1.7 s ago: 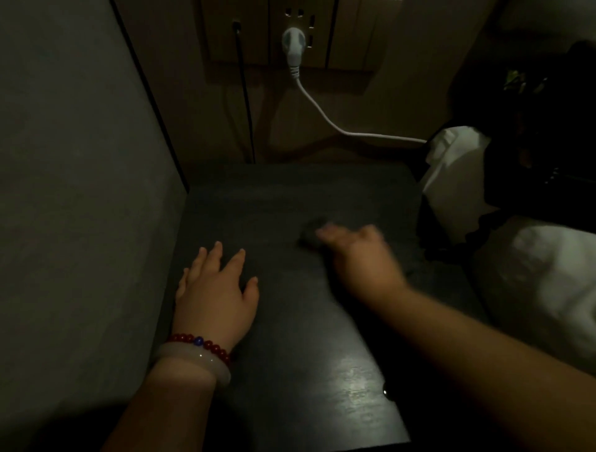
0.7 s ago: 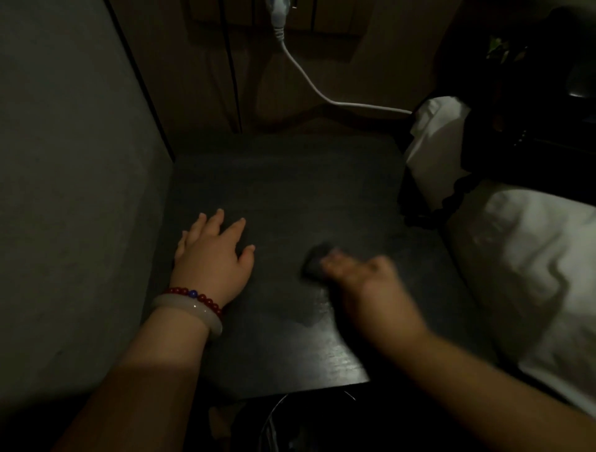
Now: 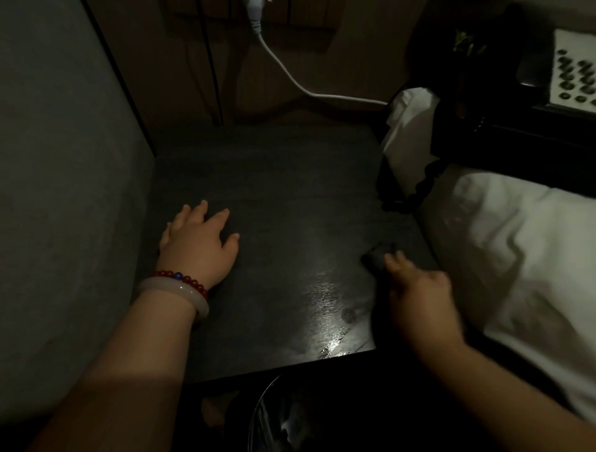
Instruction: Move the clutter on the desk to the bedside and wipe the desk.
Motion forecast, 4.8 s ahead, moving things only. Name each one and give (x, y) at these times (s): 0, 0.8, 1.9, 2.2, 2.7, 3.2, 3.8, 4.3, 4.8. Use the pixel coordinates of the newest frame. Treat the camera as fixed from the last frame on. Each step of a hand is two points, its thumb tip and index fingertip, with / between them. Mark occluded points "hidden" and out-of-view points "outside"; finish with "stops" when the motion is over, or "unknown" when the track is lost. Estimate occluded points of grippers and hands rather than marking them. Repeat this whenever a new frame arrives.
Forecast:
purple and grey cleaning cloth: (382, 262) (178, 238) (255, 277) (145, 345) (203, 351) (360, 248) (328, 263) (324, 224) (339, 227)
left hand: (237, 228)/(224, 201) (198, 161)/(198, 151) (217, 181)/(199, 154) (217, 186)/(198, 156) (217, 185)/(199, 156) (280, 210)/(269, 179) (307, 254)/(314, 236) (286, 226)/(310, 197) (310, 231)/(305, 228)
right hand: (397, 297)/(382, 266) (200, 243)/(170, 227) (266, 308)/(238, 280) (164, 373)/(132, 365) (215, 389)/(190, 357) (371, 274)/(356, 248) (354, 264)/(354, 258) (357, 216)/(356, 204) (379, 175)/(378, 166)

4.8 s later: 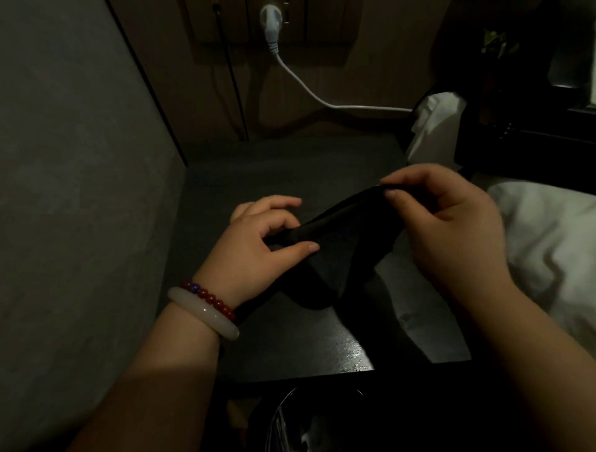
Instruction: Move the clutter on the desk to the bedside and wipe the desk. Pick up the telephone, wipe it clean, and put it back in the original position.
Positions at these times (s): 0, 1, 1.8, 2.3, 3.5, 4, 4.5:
purple and grey cleaning cloth: (343, 242) (336, 265) (346, 286) (352, 288) (343, 297) stops
black telephone with cream keypad: (575, 62) (575, 62) (575, 62) (575, 62) (585, 72) outside (357, 92)
left hand: (317, 245)/(310, 242) (275, 218)/(282, 212) (340, 303)/(332, 254) (364, 276)/(354, 248) outside/(595, 6) outside (352, 98)/(322, 31)
right hand: (385, 189)/(380, 182) (406, 197)/(399, 191) (377, 313)/(372, 253) (402, 282)/(399, 262) outside outside (422, 94)/(473, 1)

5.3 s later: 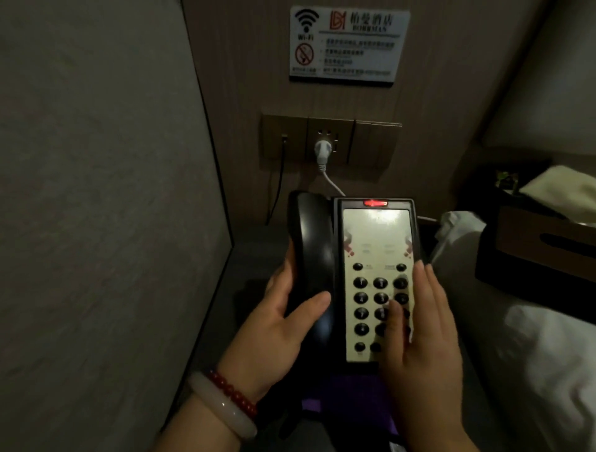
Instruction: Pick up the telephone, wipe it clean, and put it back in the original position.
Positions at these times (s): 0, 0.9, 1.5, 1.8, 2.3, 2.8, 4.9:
purple and grey cleaning cloth: (352, 399) (352, 399) (352, 399) (364, 372) (462, 186) (328, 268) (437, 257)
black telephone with cream keypad: (354, 281) (352, 288) (315, 267) (286, 241) (336, 325) (346, 330) (346, 282)
black coiled telephone cord: hidden (274, 407) (279, 392) (227, 377) stops
left hand: (332, 299)/(314, 236) (327, 332)/(313, 265) (316, 300)/(281, 254) (294, 305)/(247, 227) (308, 357)/(326, 291) (310, 358)/(342, 307) (333, 347)/(294, 251)
right hand: (389, 305)/(415, 259) (393, 313)/(418, 274) (380, 308)/(408, 276) (353, 388)/(366, 362) (425, 216)/(430, 186) (329, 283)/(314, 267) (409, 294)/(409, 270)

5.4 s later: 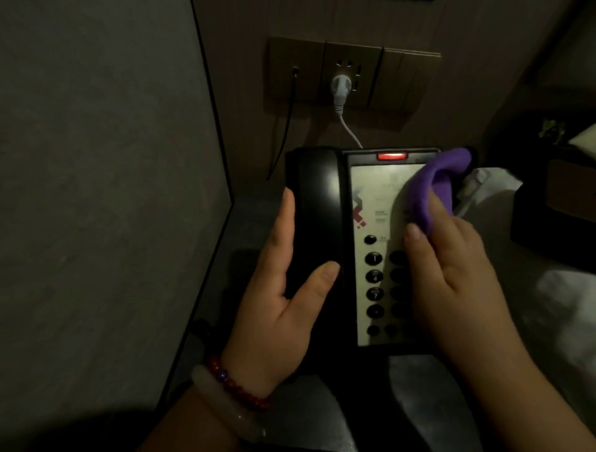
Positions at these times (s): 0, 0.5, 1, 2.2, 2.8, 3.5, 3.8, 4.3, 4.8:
purple and grey cleaning cloth: (436, 191) (413, 264) (420, 262) hidden (428, 297) (425, 373) (385, 335) (406, 317) (410, 330)
black telephone with cream keypad: (365, 253) (365, 313) (366, 310) stops
left hand: (338, 263)/(295, 183) (342, 283)/(314, 237) (346, 283)/(319, 238) (361, 306)/(350, 255) (361, 306)/(350, 255) (361, 308)/(352, 258) (349, 307)/(353, 263) stops
right hand: (409, 224)/(408, 182) (393, 278)/(396, 252) (405, 274)/(404, 256) (376, 236)/(370, 230) (416, 295)/(414, 271) (381, 397)/(418, 343) (362, 401)/(360, 344) (378, 353)/(376, 312) (387, 252)/(393, 226)

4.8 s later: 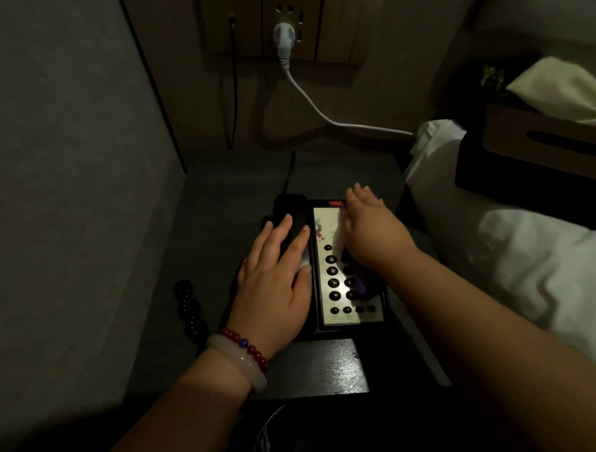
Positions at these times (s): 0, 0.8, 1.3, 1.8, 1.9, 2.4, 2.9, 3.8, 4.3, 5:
purple and grey cleaning cloth: (364, 278) (278, 204) (279, 206) (295, 320) (279, 296) (316, 310) (351, 324) (314, 242) (346, 251) (395, 273)
black telephone with cream keypad: (328, 266) (324, 266) (324, 266) (324, 266) (324, 266) (324, 266) (324, 266) (289, 226) (288, 221) (288, 221)
black coiled telephone cord: (190, 312) (190, 312) (190, 312) (190, 312) (190, 312) (190, 312) (190, 312) (190, 312) (132, 320) (292, 338)
left hand: (308, 265)/(311, 221) (217, 224)/(226, 201) (213, 226)/(225, 202) (204, 222)/(216, 198) (205, 223)/(218, 200) (198, 215)/(209, 194) (279, 245)/(275, 211) (278, 230)/(248, 182) (257, 285)/(233, 244) (260, 285)/(232, 277)
right hand: (343, 209)/(348, 183) (265, 228)/(262, 196) (274, 230)/(269, 196) (315, 380)/(279, 343) (297, 347)/(273, 309) (290, 352)/(269, 320) (364, 370)/(331, 342) (326, 238)/(324, 219) (363, 240)/(356, 222) (429, 252)/(401, 246)

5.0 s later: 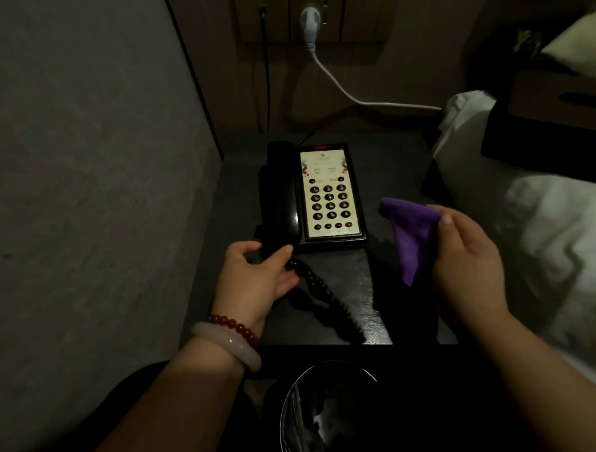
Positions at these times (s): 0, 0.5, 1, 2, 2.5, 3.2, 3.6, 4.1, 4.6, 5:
purple and grey cleaning cloth: (413, 235) (363, 225) (317, 273) (382, 248) (355, 261) (371, 284) (410, 293) (400, 289) (398, 274) (399, 220)
black coiled telephone cord: (317, 287) (315, 273) (300, 278) (337, 251) (331, 260) (349, 258) (338, 248) (367, 256) (357, 238) (364, 237)
left hand: (289, 244)/(265, 238) (299, 273)/(294, 260) (293, 288)/(298, 270) (305, 258)/(305, 254) (345, 260)/(331, 265) (375, 273)/(371, 246) (327, 249)/(321, 253) (374, 267)/(359, 213) (338, 239)/(335, 240) (342, 243)/(334, 240)
right hand: (446, 213)/(419, 209) (377, 240)/(374, 220) (317, 300)/(307, 275) (372, 256)/(378, 256) (350, 272)/(339, 258) (349, 241)/(349, 250) (380, 272)/(362, 246) (365, 228)/(374, 250) (381, 229)/(371, 220) (377, 209)/(383, 223)

